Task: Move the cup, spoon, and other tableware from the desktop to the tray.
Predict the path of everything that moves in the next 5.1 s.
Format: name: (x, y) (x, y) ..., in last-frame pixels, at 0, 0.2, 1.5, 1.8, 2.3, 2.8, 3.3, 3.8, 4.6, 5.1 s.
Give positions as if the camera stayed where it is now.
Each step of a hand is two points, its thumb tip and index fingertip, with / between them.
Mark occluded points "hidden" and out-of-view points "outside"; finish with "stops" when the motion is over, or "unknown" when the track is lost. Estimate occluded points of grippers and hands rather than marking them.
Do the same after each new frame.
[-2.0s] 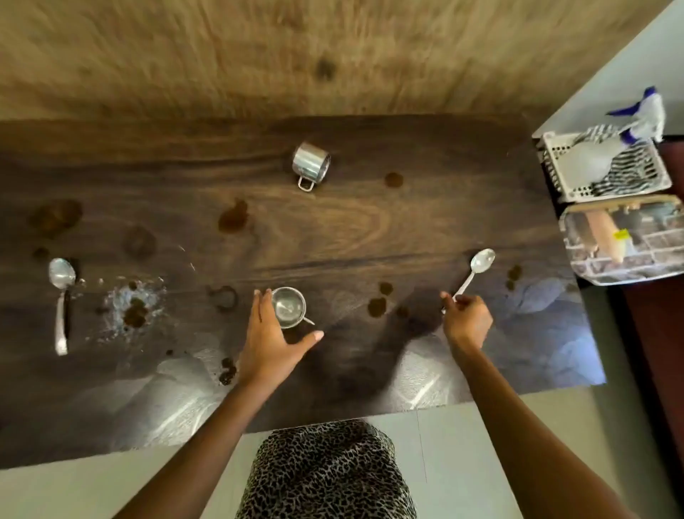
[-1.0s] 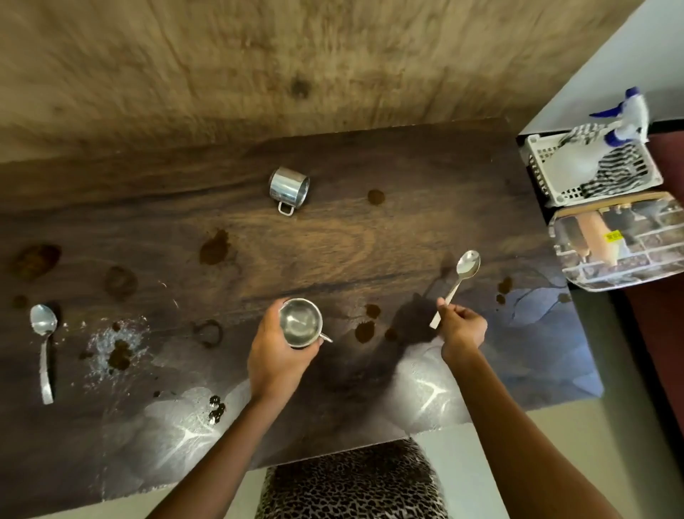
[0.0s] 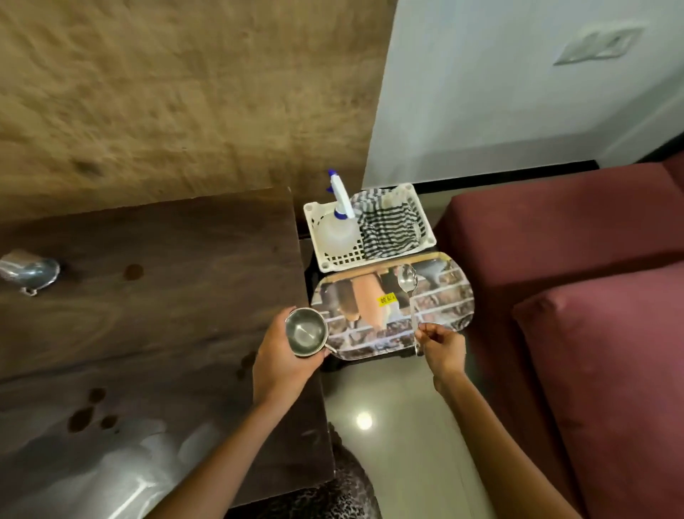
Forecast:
small steel cup: (306, 331) (331, 327) (349, 295) stops
steel spoon: (411, 304) (430, 299) (440, 290) stops
small steel cup: (29, 272) (29, 272) (29, 272) (29, 272) (29, 272) (29, 272) (29, 272) (31, 267) outside outside
left hand: (330, 352)/(299, 311) (355, 348)/(329, 309) (369, 311)/(340, 284) (370, 314)/(336, 277) (288, 326)/(257, 294) outside outside outside outside outside
right hand: (415, 336)/(414, 334) (439, 318)/(440, 316) (406, 314)/(403, 309) (406, 313)/(402, 309) (330, 305)/(325, 296) (57, 392)/(65, 373) outside/(26, 298) (14, 282)/(65, 254) outside outside

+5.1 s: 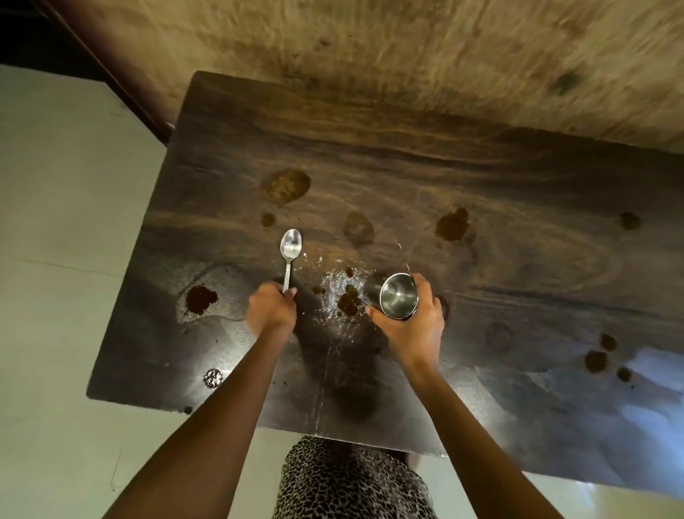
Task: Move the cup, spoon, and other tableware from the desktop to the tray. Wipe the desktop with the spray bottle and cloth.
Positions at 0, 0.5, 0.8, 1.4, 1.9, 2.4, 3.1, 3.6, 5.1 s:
small steel cup: (395, 295) (446, 316) (632, 408) outside outside outside outside stops
steel spoon: (287, 273) (331, 312) (480, 388) outside outside outside outside outside outside
left hand: (292, 286)/(283, 290) (345, 333)/(338, 340) (523, 433)/(512, 438) outside outside outside outside outside outside
right hand: (368, 309)/(411, 272) (415, 335)/(466, 286) (609, 443)/(679, 378) outside outside outside outside outside outside

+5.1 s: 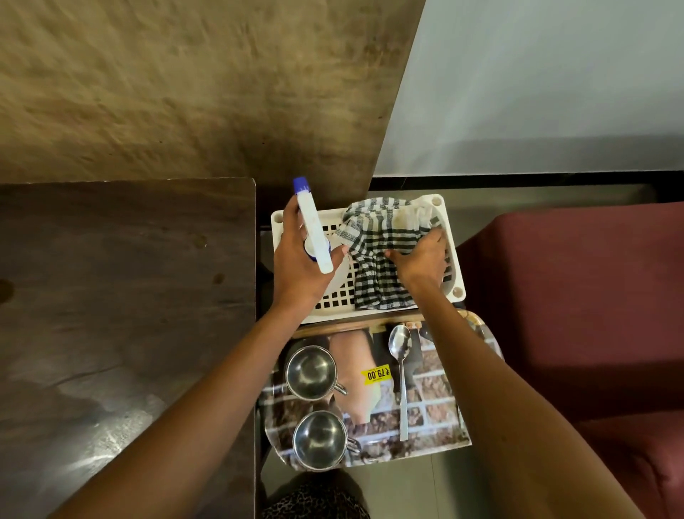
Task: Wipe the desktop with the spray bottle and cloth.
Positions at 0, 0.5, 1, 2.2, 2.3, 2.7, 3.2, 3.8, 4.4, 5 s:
white spray bottle with blue nozzle: (320, 251) (302, 252) outside outside outside outside outside outside outside outside
black and white checked cloth: (385, 251) (385, 241) (242, 325) (109, 437) (108, 433) (139, 449) (168, 455) (128, 444) (174, 280) (204, 215)
left hand: (347, 248)/(303, 195) (307, 238)/(295, 198) (14, 395)/outside outside outside outside outside outside outside outside
right hand: (390, 251)/(433, 230) (382, 224)/(388, 217) (244, 306)/(280, 286) (102, 427)/(138, 394) (98, 425)/(139, 390) (137, 441)/(182, 413) (166, 453)/(212, 427) (130, 432)/(158, 418) (150, 303)/(184, 266) (160, 223)/(185, 191)

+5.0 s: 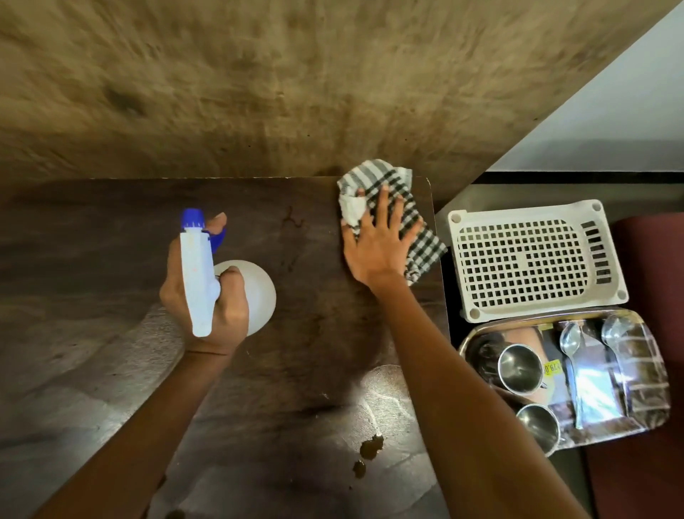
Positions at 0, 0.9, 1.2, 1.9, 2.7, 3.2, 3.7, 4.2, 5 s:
white spray bottle with blue nozzle: (221, 288) (225, 289) (226, 289) (167, 336) (179, 346) (170, 358) (130, 479) (137, 487) (181, 457)
black and white checked cloth: (388, 216) (383, 199) (381, 193) (354, 198) (312, 193) (377, 301) (310, 411) (338, 403) (432, 397)

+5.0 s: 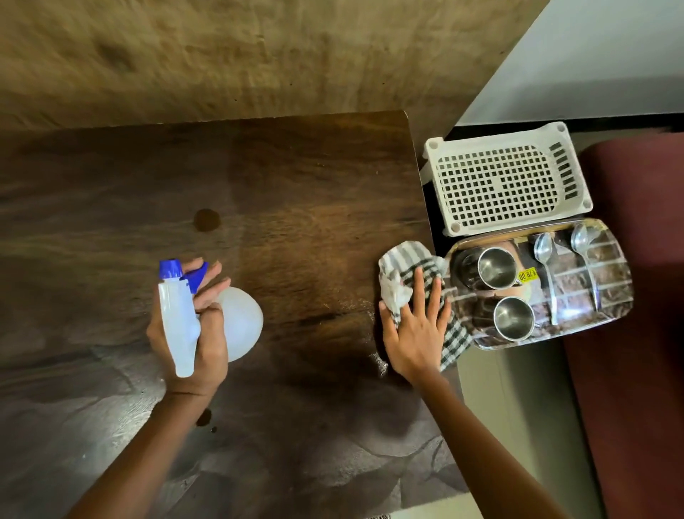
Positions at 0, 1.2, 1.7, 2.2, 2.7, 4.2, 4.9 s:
white spray bottle with blue nozzle: (205, 320) (133, 493) outside outside outside (214, 474) (203, 481)
black and white checked cloth: (420, 300) (313, 346) (498, 450) outside (507, 507) (375, 464) (467, 454)
left hand: (209, 295)/(200, 256) (151, 456)/(158, 411) outside outside outside (218, 456)/(211, 408) (211, 467)/(207, 412)
right hand: (383, 306)/(395, 280) (304, 366)/(304, 322) (496, 459)/(509, 414) outside/(555, 502) (502, 506)/(522, 464) (336, 490)/(347, 442) (433, 456)/(457, 426)

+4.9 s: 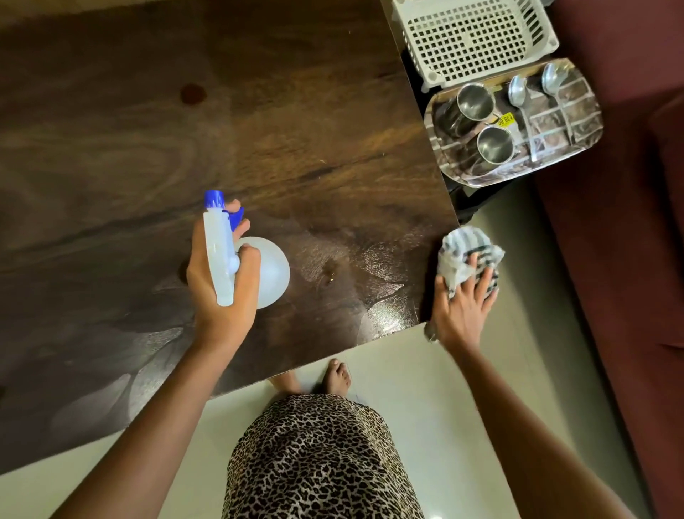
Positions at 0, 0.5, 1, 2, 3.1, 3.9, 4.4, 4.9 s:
white spray bottle with blue nozzle: (239, 264) (217, 278) (192, 290) (176, 327) (141, 381) (70, 276) (28, 207) outside
black and white checked cloth: (468, 268) (367, 312) (310, 231) (376, 296) (333, 317) (258, 166) (247, 133) (202, 93)
left hand: (244, 249)/(231, 207) (214, 254)/(201, 212) (191, 276)/(173, 236) (175, 312)/(158, 275) (133, 367)/(117, 333) (94, 212)/(98, 203) (61, 139)/(41, 128) outside
right hand: (439, 272)/(456, 253) (332, 347)/(329, 302) (282, 275)/(277, 237) (354, 326)/(341, 287) (315, 359)/(303, 317) (255, 159)/(246, 150) (245, 124)/(237, 121) (199, 90)/(193, 82)

